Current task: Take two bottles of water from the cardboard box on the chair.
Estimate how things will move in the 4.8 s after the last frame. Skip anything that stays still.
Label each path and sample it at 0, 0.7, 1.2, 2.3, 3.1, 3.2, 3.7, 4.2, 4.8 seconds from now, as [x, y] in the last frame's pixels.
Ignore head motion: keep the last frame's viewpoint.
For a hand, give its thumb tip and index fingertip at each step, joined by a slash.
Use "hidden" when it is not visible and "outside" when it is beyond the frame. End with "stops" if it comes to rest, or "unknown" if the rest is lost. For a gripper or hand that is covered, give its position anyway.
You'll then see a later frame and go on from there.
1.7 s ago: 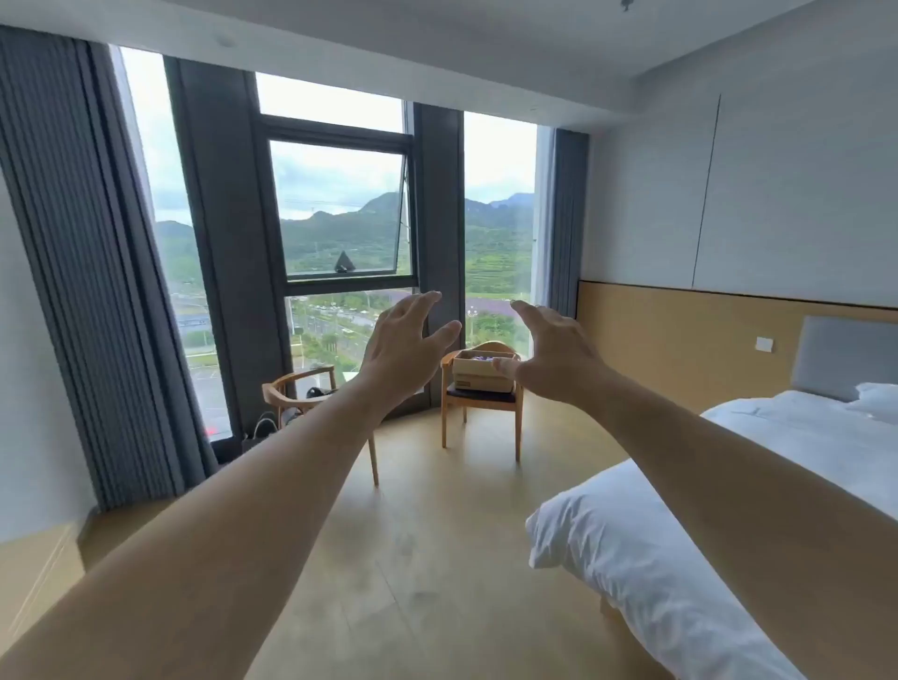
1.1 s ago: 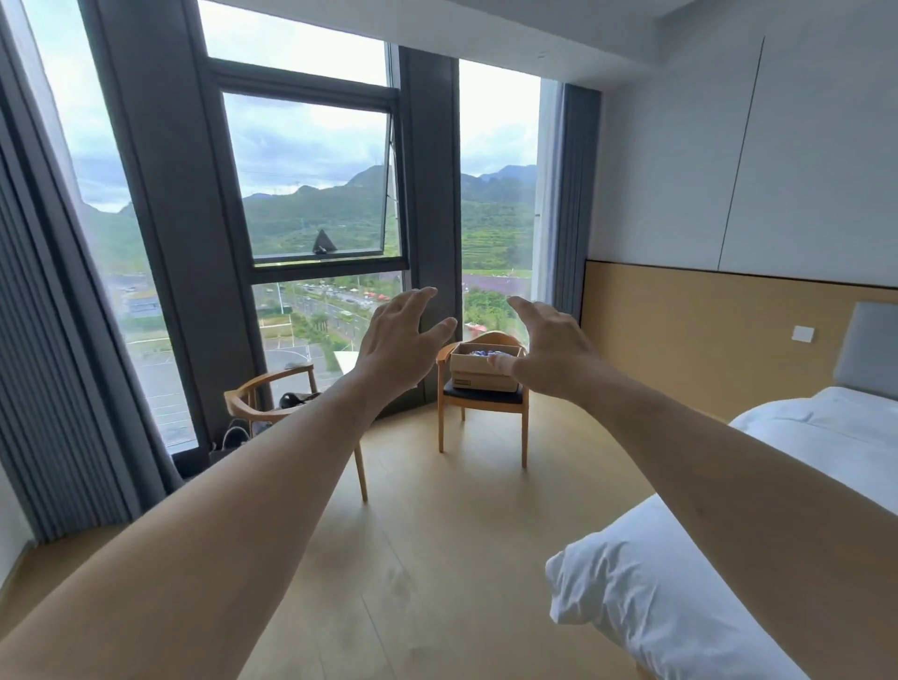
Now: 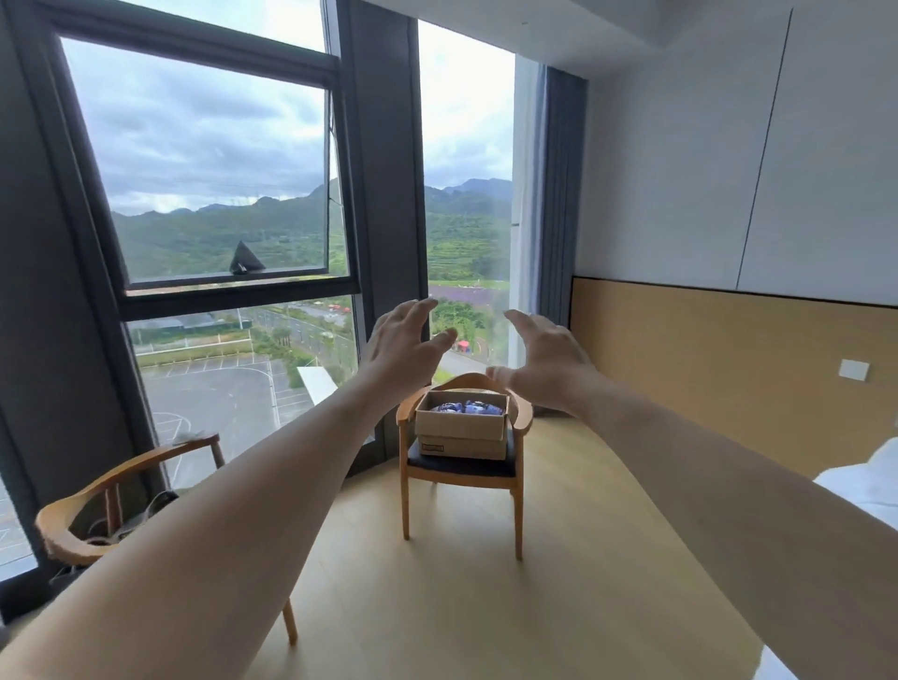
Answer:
left hand: [451, 326]/[434, 296] [442, 289]/[435, 274] [452, 275]/[445, 264] [463, 302]/[459, 297] [460, 374]/[456, 375] [458, 380]/[455, 381] [446, 402]/[450, 404] [444, 413]/[452, 410] [443, 411]/[449, 404]
right hand: [488, 368]/[507, 307] [462, 309]/[474, 279] [467, 285]/[476, 265] [468, 308]/[475, 299] [469, 375]/[475, 377] [468, 382]/[473, 385] [464, 411]/[468, 405] [467, 416]/[470, 406] [467, 418]/[470, 408]

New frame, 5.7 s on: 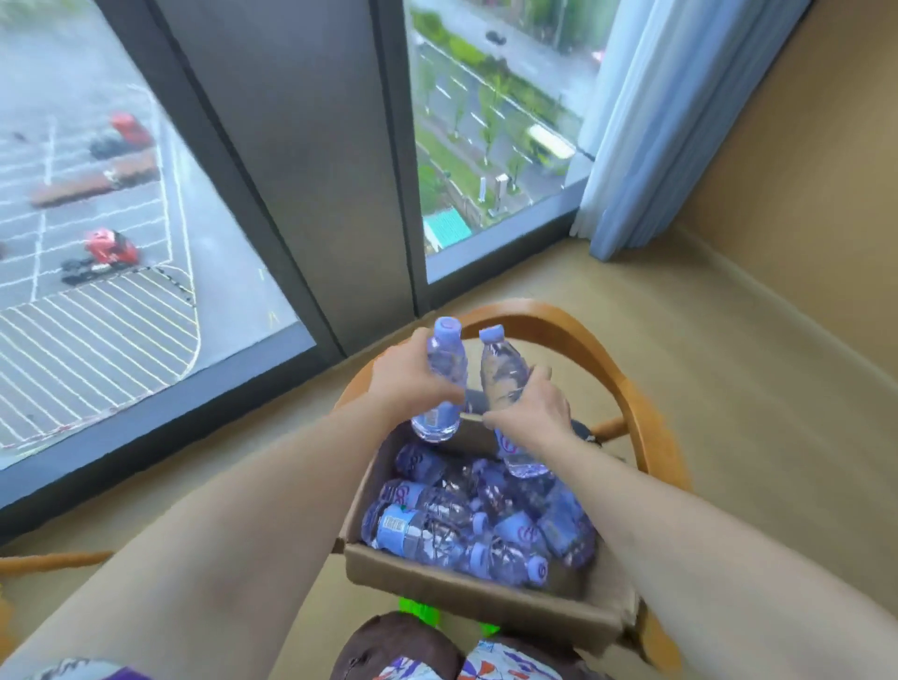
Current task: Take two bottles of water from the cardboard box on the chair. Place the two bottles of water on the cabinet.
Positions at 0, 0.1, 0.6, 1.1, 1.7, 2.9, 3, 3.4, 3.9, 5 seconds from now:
small water bottle with blue cap: [442, 381] [438, 354] [218, 307] hidden hidden hidden hidden hidden hidden hidden
small water bottle with blue cap: [511, 400] [512, 368] [376, 271] hidden hidden hidden hidden hidden hidden hidden
left hand: [458, 395]/[437, 361] [459, 367]/[431, 338] [279, 312]/[174, 225] unknown
right hand: [481, 419]/[526, 387] [483, 387]/[520, 351] [330, 324]/[374, 226] unknown

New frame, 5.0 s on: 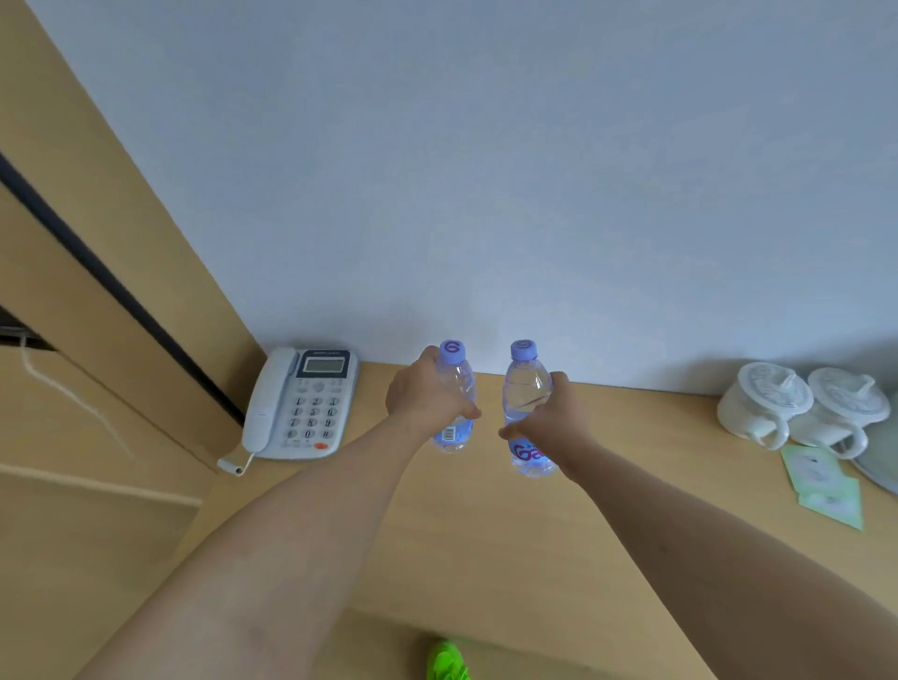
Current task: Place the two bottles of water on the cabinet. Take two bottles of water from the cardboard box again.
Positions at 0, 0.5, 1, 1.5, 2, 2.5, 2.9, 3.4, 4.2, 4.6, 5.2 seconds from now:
small water bottle with blue cap: [453, 395] [468, 376] [461, 368] [473, 364] [471, 362] [473, 361] [474, 360] [478, 361] [460, 352] [460, 352] hidden
small water bottle with blue cap: [529, 407] [516, 368] [511, 369] [512, 370] [506, 363] [507, 360] [506, 359] [509, 355] [509, 363] [509, 363] hidden
left hand: [483, 411]/[454, 371] [471, 376]/[458, 344] [458, 370]/[448, 336] [476, 360]/[451, 336] [469, 358]/[451, 334] [464, 355]/[452, 328] [463, 355]/[452, 327] [464, 357]/[451, 338] [661, 432]/[603, 376] outside unknown
right hand: [500, 434]/[531, 390] [488, 385]/[527, 358] [499, 398]/[529, 369] [510, 401]/[531, 373] [502, 389]/[521, 365] [511, 390]/[525, 367] [507, 389]/[523, 373] [506, 385]/[527, 366] [695, 481]/[755, 419] outside unknown

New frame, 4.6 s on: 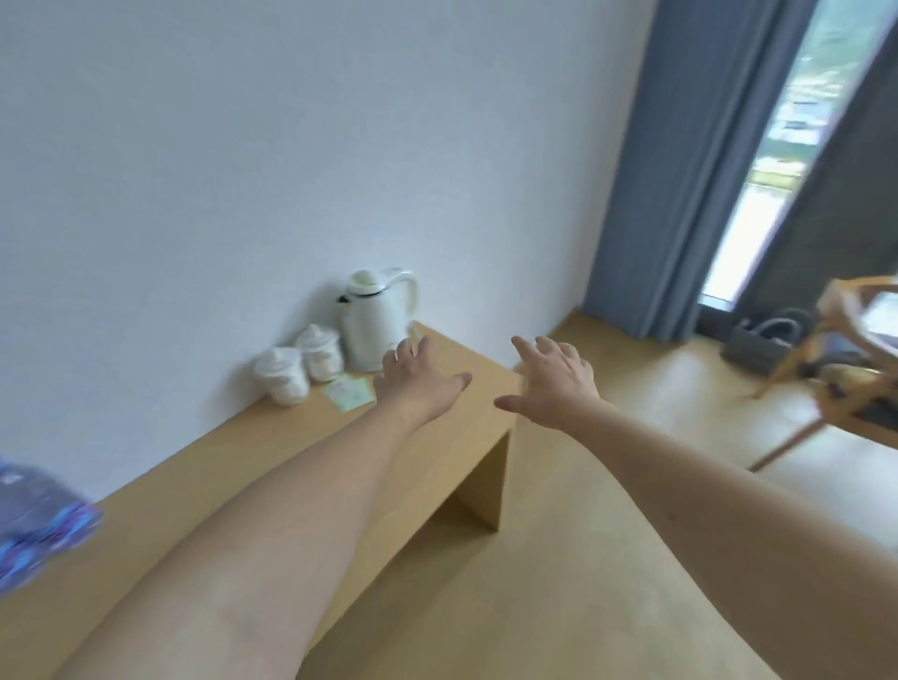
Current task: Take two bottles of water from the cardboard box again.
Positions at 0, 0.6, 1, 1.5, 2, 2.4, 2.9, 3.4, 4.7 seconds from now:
left hand: [468, 371]/[426, 337] [871, 401]/[856, 344] outside outside outside outside outside outside outside
right hand: [491, 398]/[515, 337] [859, 429]/outside outside outside outside outside outside outside outside

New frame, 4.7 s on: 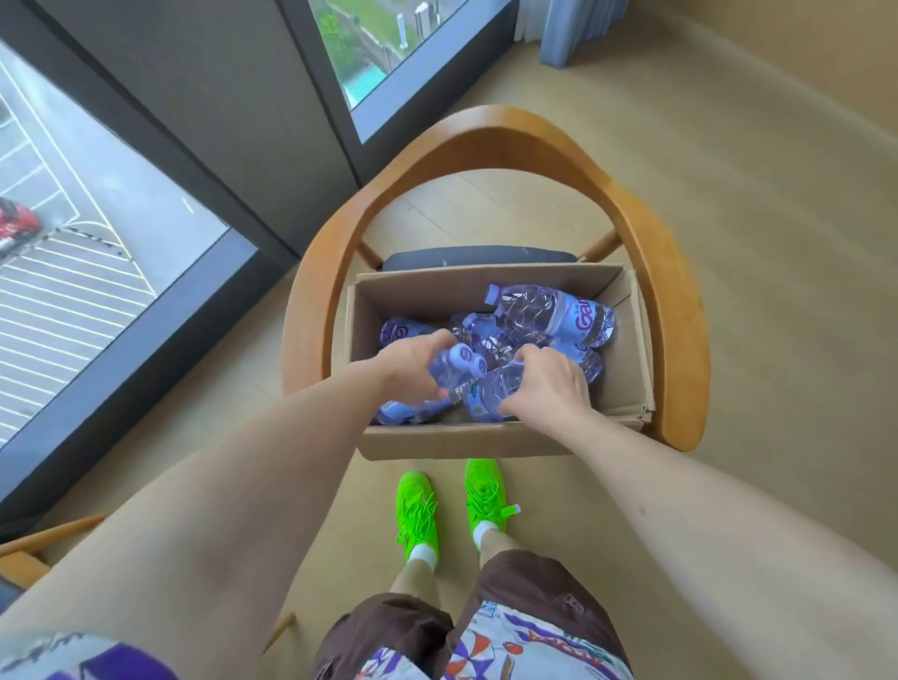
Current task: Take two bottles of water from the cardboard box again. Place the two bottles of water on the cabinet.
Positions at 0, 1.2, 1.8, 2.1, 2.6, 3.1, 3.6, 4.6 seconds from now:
small water bottle with blue cap: [438, 381] outside hidden hidden hidden hidden hidden hidden
small water bottle with blue cap: [500, 391] outside hidden hidden hidden hidden hidden hidden

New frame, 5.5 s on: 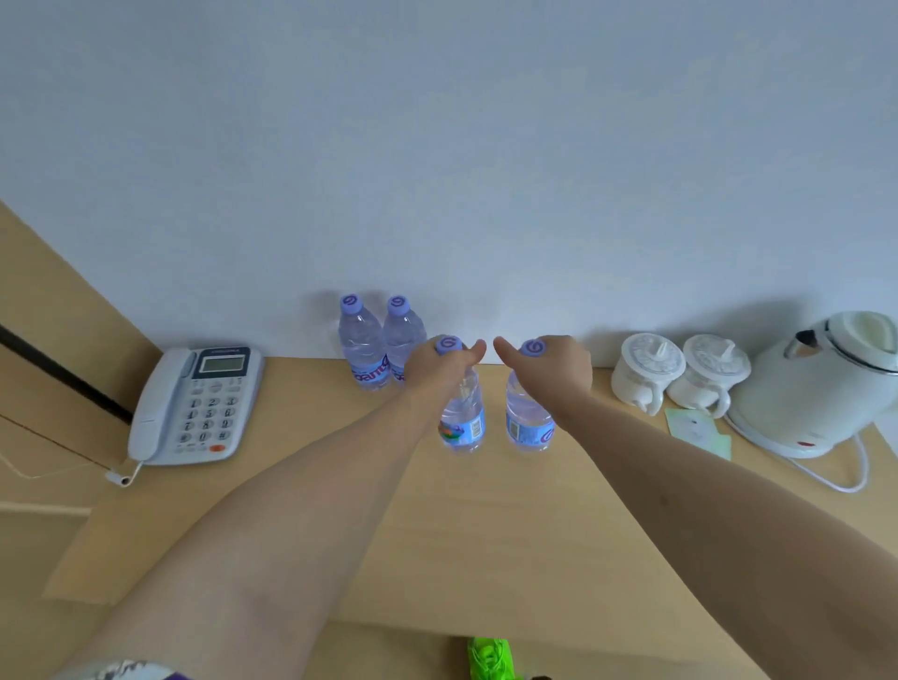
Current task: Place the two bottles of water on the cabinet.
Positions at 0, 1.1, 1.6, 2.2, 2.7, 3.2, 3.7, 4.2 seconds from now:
small water bottle with blue cap: [459, 398] [452, 348] stops
small water bottle with blue cap: [530, 401] [502, 354] [490, 346] stops
left hand: [481, 341]/[467, 357] [453, 324]/[455, 316] [459, 325]/[443, 315] [439, 331]/[443, 319] [456, 329]/[439, 316] [453, 338]/[437, 314] [459, 337]/[437, 312] [441, 325]/[435, 308]
right hand: [499, 338]/[545, 362] [486, 337]/[516, 331] [477, 337]/[506, 315] [488, 332]/[501, 324] [484, 335]/[502, 314] [481, 336]/[503, 313] [483, 339]/[496, 309] [484, 337]/[510, 300]

